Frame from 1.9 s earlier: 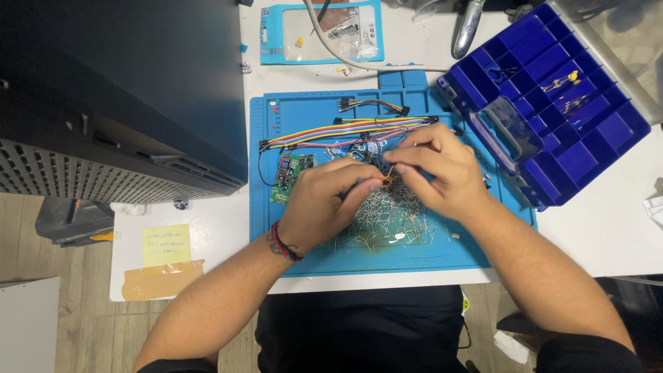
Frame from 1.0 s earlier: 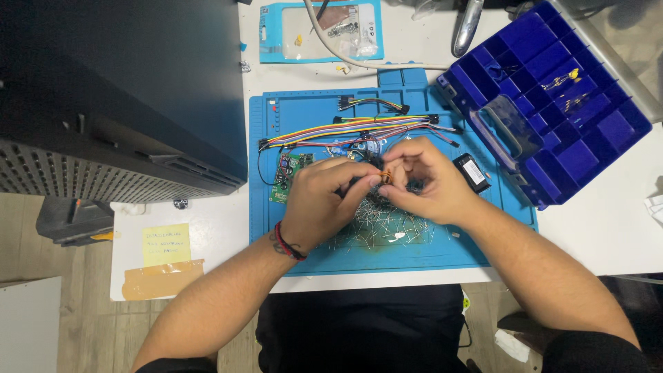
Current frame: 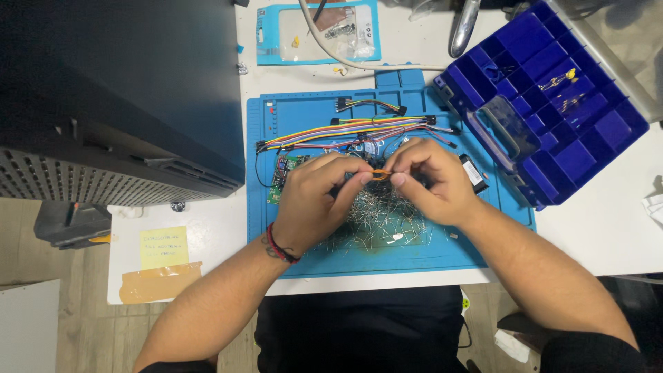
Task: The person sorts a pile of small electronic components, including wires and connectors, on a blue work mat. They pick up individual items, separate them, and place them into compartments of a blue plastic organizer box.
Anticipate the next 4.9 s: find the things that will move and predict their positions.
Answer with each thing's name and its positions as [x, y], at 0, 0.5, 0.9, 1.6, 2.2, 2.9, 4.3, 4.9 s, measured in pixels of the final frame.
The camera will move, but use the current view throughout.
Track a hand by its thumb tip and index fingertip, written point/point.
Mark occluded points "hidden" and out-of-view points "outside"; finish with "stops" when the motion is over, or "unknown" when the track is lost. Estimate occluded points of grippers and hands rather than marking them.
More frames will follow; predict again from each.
orange jumper wire: [379, 174] [447, 101] [507, 66] [500, 69] [493, 72] stops
small silver connector: hidden [413, 145] [413, 145] [413, 145] [413, 145] hidden [415, 147] [565, 104]
left hand: [366, 171]/[374, 169] [374, 175]/[375, 156] [376, 181]/[375, 164] [375, 183]/[375, 166] [312, 171]/[344, 148] [330, 167]/[358, 161] [346, 174]/[370, 166] [345, 176]/[370, 170]
right hand: [390, 174]/[393, 172] [460, 100]/[453, 99] [527, 64]/[524, 49] [501, 92]/[489, 69] [481, 85]/[495, 67] [409, 158]/[410, 147] [408, 152]/[407, 135] [547, 102]/[548, 88]

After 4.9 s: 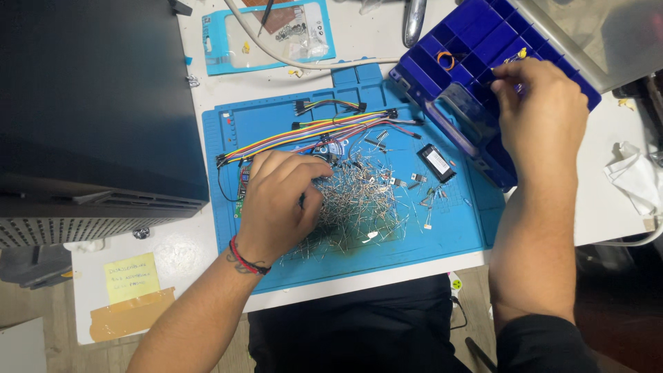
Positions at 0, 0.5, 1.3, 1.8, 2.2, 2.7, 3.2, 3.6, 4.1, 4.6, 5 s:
small silver connector: [516, 86] [499, 88] [469, 90] stops
dark brown jumper wire: hidden hidden hidden [341, 159] [357, 166] [353, 181] [328, 168] [312, 185] [352, 177] [350, 177] [323, 167]
left hand: [306, 184]/[329, 175] [305, 184]/[328, 175] [306, 179]/[328, 170] [310, 168]/[305, 127] [338, 185]/[343, 178] [354, 222]/[361, 221] [293, 171]/[302, 155] [264, 152]/[270, 131] [319, 180]/[336, 170] [339, 210]/[353, 207] [322, 176]/[327, 159]
right hand: [501, 85]/[500, 70] [500, 69]/[508, 48] [368, 129]/[364, 121] [354, 152]/[351, 154] [367, 148]/[364, 148] [356, 144]/[352, 149] [343, 172]/[346, 174] [339, 215]/[349, 217] [387, 196]/[385, 202] [360, 145]/[358, 145] [337, 197]/[342, 201]

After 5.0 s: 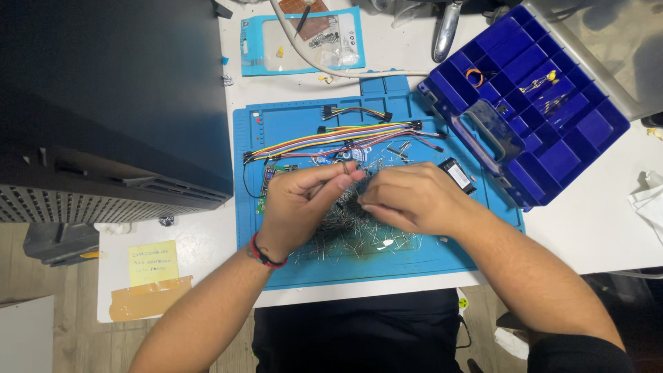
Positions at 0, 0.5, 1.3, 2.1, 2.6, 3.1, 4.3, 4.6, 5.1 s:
dark brown jumper wire: [350, 171] [367, 186] [375, 195] [368, 185] stops
left hand: [349, 180]/[355, 163] [359, 195]/[376, 186] [365, 206]/[372, 193] [358, 188]/[364, 186] [357, 185]/[359, 182] [357, 183]/[360, 179] [360, 186]/[367, 175] [359, 187]/[368, 176] [364, 194]/[369, 179]
right hand: [362, 201]/[366, 206] [373, 182]/[369, 183] [376, 194]/[376, 193] [373, 179]/[376, 173] [364, 189]/[359, 175] [371, 190]/[373, 182] [377, 177]/[375, 178] [378, 174]/[376, 176] [374, 178]/[374, 176]

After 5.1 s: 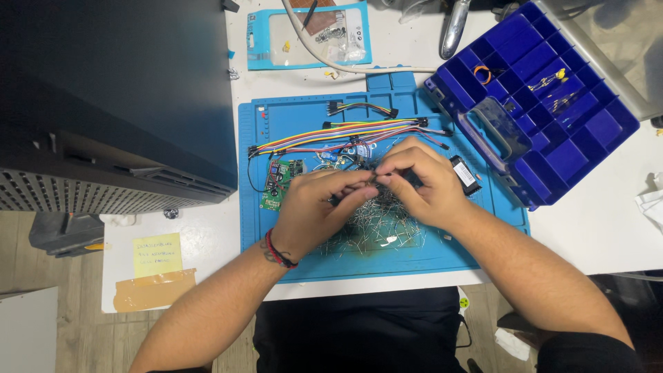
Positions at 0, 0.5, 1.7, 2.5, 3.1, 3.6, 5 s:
dark brown jumper wire: [374, 180] [375, 181] [494, 64] [488, 72] stops
left hand: [369, 190]/[374, 175] [361, 180]/[370, 173] [366, 184]/[368, 169] [367, 187]/[370, 171] [369, 188]/[371, 174] [362, 181]/[364, 167] [351, 170]/[349, 166]
right hand: [379, 173]/[379, 172] [377, 185]/[378, 178] [487, 91]/[498, 59] [507, 100]/[497, 61] [478, 94]/[492, 66] [462, 93]/[483, 80] [368, 171]/[361, 162]

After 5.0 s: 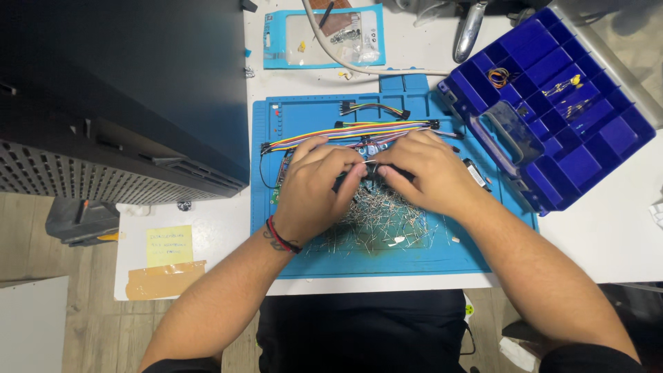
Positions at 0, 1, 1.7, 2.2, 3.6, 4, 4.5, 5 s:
black plastic connector: [373, 176] [382, 178] [384, 177] [382, 177] [503, 105] [495, 102] [485, 97] [473, 93]
white jumper wire: [369, 163] [351, 148] hidden hidden hidden hidden hidden [353, 148]
left hand: [362, 168]/[361, 163] [340, 149]/[337, 151] [378, 182]/[381, 171] [374, 179]/[378, 174] [371, 175]/[372, 151] [362, 165]/[360, 143] [347, 159]/[335, 149] [349, 158]/[347, 159]
right hand: [378, 170]/[372, 160] [391, 187]/[388, 187] [385, 181]/[392, 183] [383, 174]/[382, 172] [490, 96]/[492, 92] [479, 91]/[473, 90] [469, 97]/[472, 82] [403, 153]/[403, 125]

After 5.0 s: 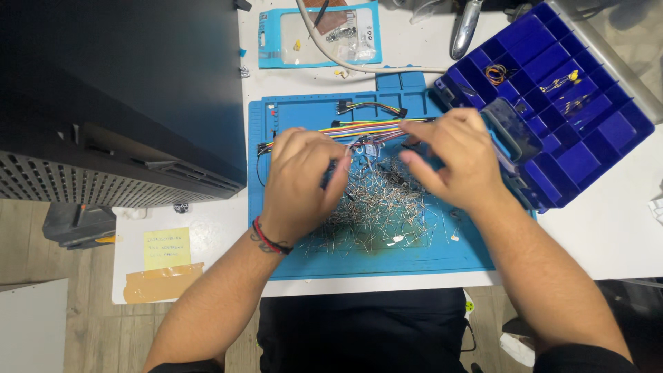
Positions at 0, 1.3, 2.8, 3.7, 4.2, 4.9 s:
white jumper wire: [349, 148] [389, 165] [406, 194] [385, 178] [381, 178] [393, 190]
left hand: [346, 158]/[344, 159] [364, 209]/[376, 201] [385, 217]/[394, 219] [371, 188]/[391, 176] [370, 183]/[388, 174] [384, 195]/[392, 188]
right hand: [400, 153]/[400, 124] [401, 142]/[394, 139] [420, 173]/[410, 172] [392, 174]/[388, 171] [384, 172]/[377, 172] [388, 191]/[391, 190]

